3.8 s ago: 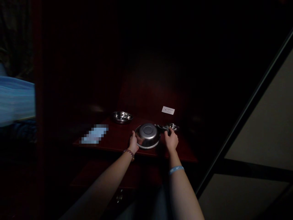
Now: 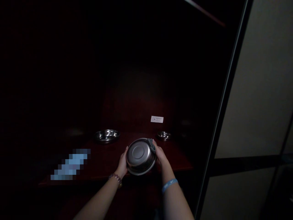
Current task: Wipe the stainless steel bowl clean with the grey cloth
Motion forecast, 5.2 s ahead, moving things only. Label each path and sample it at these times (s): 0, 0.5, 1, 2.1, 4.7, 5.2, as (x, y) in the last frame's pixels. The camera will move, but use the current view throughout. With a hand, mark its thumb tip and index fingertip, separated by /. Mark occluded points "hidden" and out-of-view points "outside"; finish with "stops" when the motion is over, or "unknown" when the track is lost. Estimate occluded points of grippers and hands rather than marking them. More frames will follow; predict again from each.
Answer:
large stainless steel bowl: (141, 156) (141, 155) (136, 152) (137, 149) (138, 149) (138, 152)
left hand: (130, 148)/(133, 149) (129, 148)/(131, 148) (124, 150)/(127, 150) (123, 151)/(128, 153) (126, 152)/(132, 148) unknown

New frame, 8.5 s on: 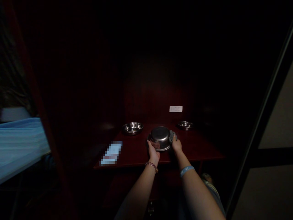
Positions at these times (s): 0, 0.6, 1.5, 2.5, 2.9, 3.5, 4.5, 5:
grey cloth: hidden (175, 133) (173, 133) (173, 137) (174, 137) (175, 133) (154, 138) (157, 134)

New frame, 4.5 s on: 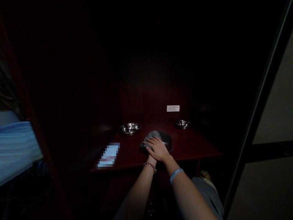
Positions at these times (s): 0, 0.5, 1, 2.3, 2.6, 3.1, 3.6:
grey cloth: (152, 138) (155, 134) (161, 131) (174, 134) (178, 136) (182, 142) (178, 146)
right hand: (146, 148)/(143, 142) (150, 140)/(149, 135) (164, 132)/(164, 131) (178, 136)/(172, 131) (182, 135)/(176, 130) (185, 138)/(184, 137) (184, 136)/(184, 140)

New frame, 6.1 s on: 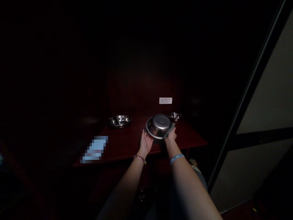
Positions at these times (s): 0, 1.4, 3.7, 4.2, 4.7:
large stainless steel bowl: hidden (161, 128) (155, 132) (158, 129) (154, 133)
grey cloth: hidden (171, 130) (165, 134) (167, 132) (171, 125)

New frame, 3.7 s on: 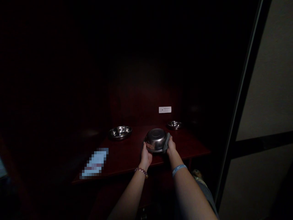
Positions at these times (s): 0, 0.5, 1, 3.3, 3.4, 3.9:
grey cloth: (166, 142) (168, 140) (171, 133) (168, 143) stops
right hand: (169, 136)/(165, 138) (173, 134)/(168, 135) (176, 130)/(172, 130) (173, 137)/(166, 138) (174, 138)/(167, 139) (176, 137)/(168, 140)

